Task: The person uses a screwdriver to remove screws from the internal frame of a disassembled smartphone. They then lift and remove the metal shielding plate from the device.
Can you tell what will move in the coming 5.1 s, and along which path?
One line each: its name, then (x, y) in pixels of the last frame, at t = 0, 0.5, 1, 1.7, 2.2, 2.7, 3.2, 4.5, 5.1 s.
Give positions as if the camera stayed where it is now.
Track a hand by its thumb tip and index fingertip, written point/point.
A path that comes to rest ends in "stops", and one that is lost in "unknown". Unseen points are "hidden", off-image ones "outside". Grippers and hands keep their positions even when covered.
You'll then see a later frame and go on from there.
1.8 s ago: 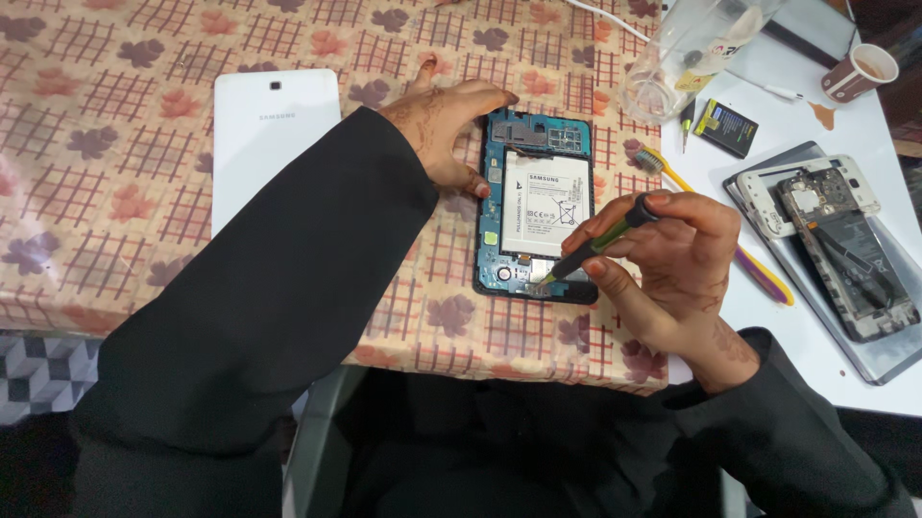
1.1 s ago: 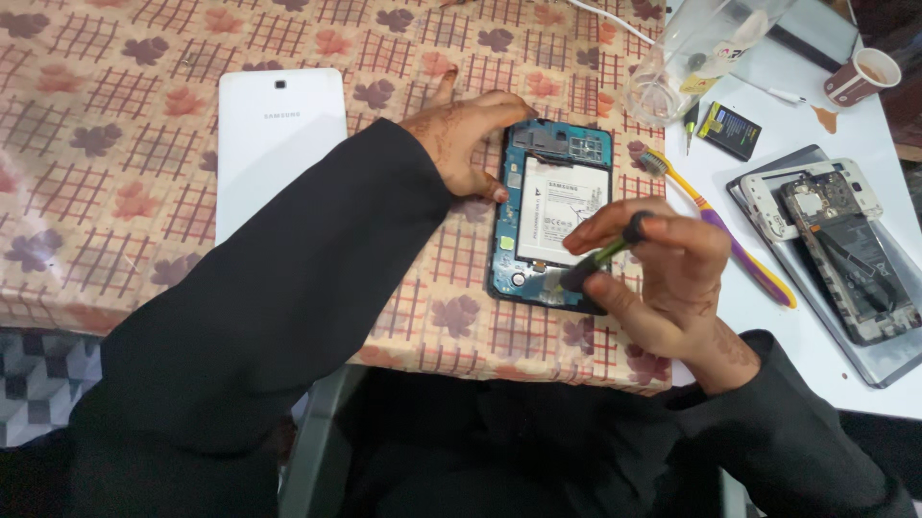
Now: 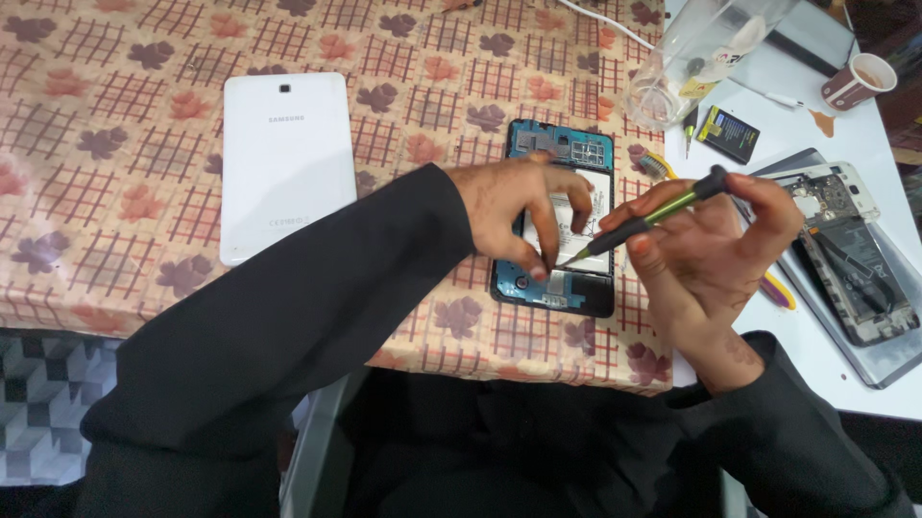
black and green precision screwdriver: (644, 222) (620, 206) (611, 141) (594, 65) (589, 65) (563, 61) (546, 49) (571, 52) (576, 58)
left hand: (534, 281)/(547, 271) (440, 131)/(454, 112) (439, 144)/(459, 123) (511, 201)/(523, 64) (510, 202)/(522, 66) (511, 198)/(524, 65) (512, 198)/(520, 70) (519, 197)/(531, 63) (521, 201)/(530, 69)
right hand: (633, 236)/(722, 189) (610, 228)/(676, 156) (588, 197)/(655, 90) (558, 89)/(650, 29) (555, 89)/(642, 26) (536, 87)/(612, 2) (539, 73)/outside (557, 72)/(604, 9) (563, 69)/(621, 2)

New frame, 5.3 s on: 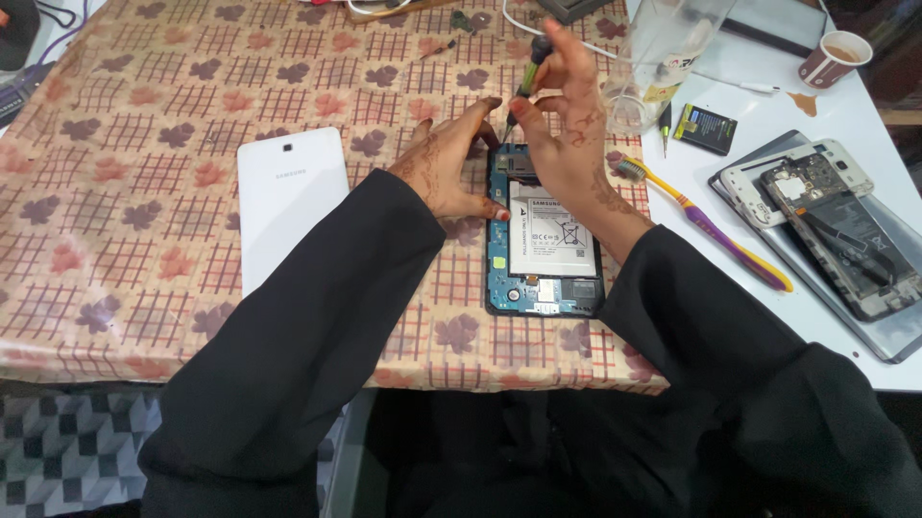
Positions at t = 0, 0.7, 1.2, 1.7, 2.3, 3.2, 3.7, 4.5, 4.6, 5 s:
left hand: (501, 222)/(495, 102) (500, 222)/(493, 100) (501, 223)/(495, 101) (502, 223)/(496, 102) (500, 222)/(497, 102) (479, 169)/(491, 120) (462, 162)/(495, 141) stops

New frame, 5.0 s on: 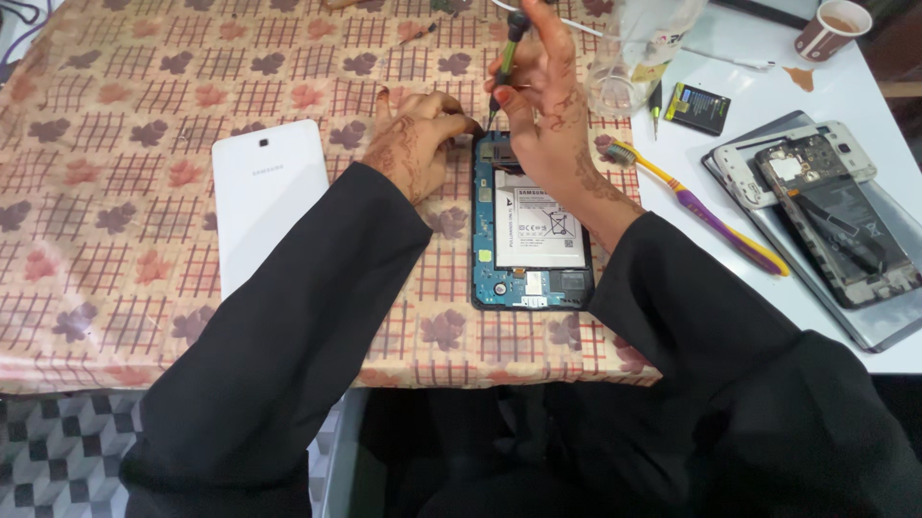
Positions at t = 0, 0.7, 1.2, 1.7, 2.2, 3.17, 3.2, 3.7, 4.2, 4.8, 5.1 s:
black and green precision screwdriver: (504, 70) (501, 74) (505, 72) (503, 72) (503, 73) (506, 67) (507, 65) (509, 63) (508, 63) (546, 49) (555, 42)
left hand: (442, 152)/(474, 134) (434, 165)/(479, 138) (434, 163)/(479, 137) (438, 169)/(477, 138) (436, 165)/(479, 135) (442, 161)/(479, 139) (443, 160)/(479, 140) (441, 158)/(482, 139) (447, 148)/(473, 131) (467, 126)/(482, 124) (478, 126)/(484, 112)
right hand: (496, 89)/(526, 15) (486, 87)/(516, 18) (508, 86)/(541, 5) (499, 95)/(523, 23) (493, 97)/(524, 25) (497, 92)/(537, 9) (492, 92)/(536, 7) (493, 90)/(536, 7) (504, 85)/(540, 6) (538, 62)/(603, 5) (540, 57)/(607, 6)

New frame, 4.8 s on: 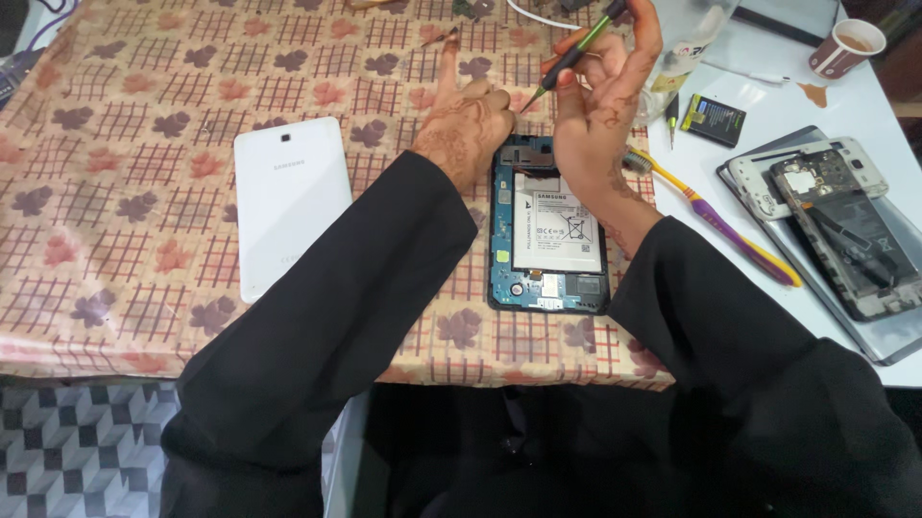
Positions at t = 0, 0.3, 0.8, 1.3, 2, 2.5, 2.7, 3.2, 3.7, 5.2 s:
black and green precision screwdriver: (572, 56) (581, 49) (583, 48) (571, 53) (567, 54) (556, 67) (554, 68) (551, 74) stops
left hand: (486, 128)/(501, 127) (497, 129)/(503, 115) (516, 121)/(515, 115) (497, 136)/(507, 120) (510, 162)/(520, 138) (431, 132)/(443, 87) (432, 146)/(439, 118) (438, 152)/(440, 141) (444, 152)/(449, 137) (449, 139)/(442, 136)
right hand: (562, 68)/(632, 16) (565, 63)/(636, 17) (562, 63)/(634, 16) (557, 65)/(626, 13) (552, 70)/(618, 13) (546, 80)/(594, 16) (545, 82)/(588, 16) (532, 77)/(576, 24) (544, 76)/(572, 25) (544, 74)/(583, 13)

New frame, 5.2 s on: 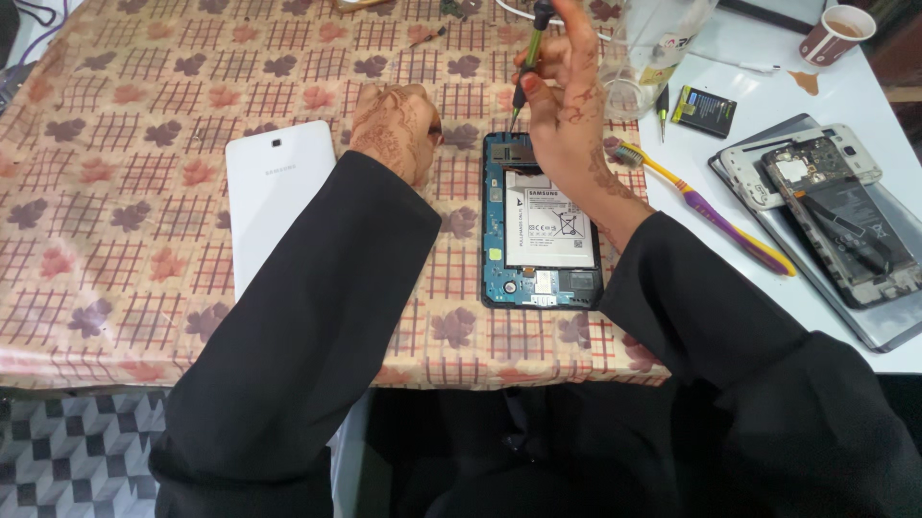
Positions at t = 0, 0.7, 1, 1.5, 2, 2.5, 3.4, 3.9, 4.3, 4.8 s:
left hand: (437, 139)/(429, 136) (435, 132)/(432, 131) (421, 129)/(427, 116) (420, 138)/(425, 126) (419, 144)/(426, 129) (416, 145)/(426, 125) (417, 149)/(435, 120) (421, 147)/(439, 123) (530, 209)/(499, 128) (520, 214)/(493, 134)
right hand: (525, 70)/(558, 8) (512, 83)/(545, 19) (519, 76)/(552, 10) (525, 74)/(556, 15) (521, 74)/(552, 16) (512, 82)/(545, 20) (520, 79)/(548, 19) (523, 76)/(558, 10) (519, 82)/(555, 7) (516, 90)/(557, 21)

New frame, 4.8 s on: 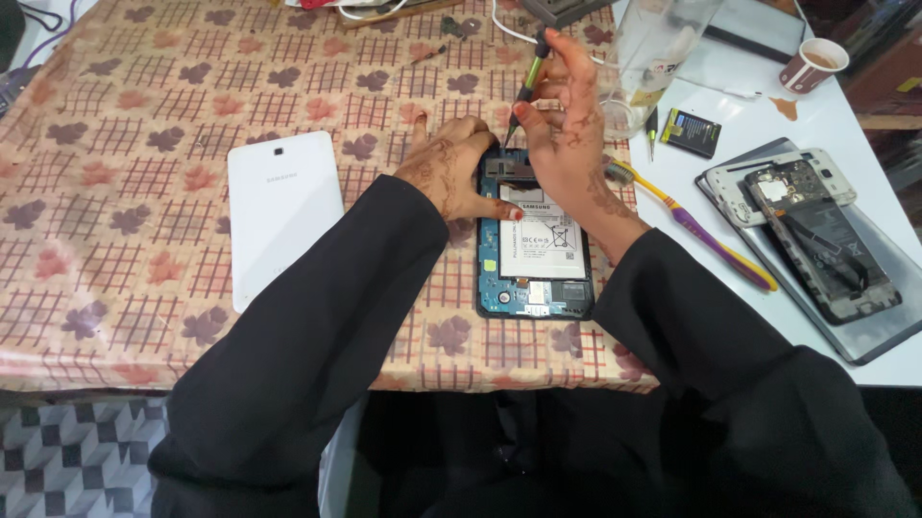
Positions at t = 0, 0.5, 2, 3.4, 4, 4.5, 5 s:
black and green precision screwdriver: (527, 88) (528, 90) (532, 83) (564, 93) (562, 93) (592, 79) (589, 83)
left hand: (516, 224)/(491, 147) (512, 223)/(488, 140) (485, 156)/(486, 148) (428, 144)/(432, 141) (523, 207)/(534, 170) (532, 209)/(536, 168) (536, 206)/(534, 169)
right hand: (515, 105)/(555, 43) (520, 103)/(560, 44) (518, 96)/(579, 33) (555, 101)/(586, 43) (548, 114)/(583, 40) (571, 111)/(638, 37) (575, 113)/(633, 45)

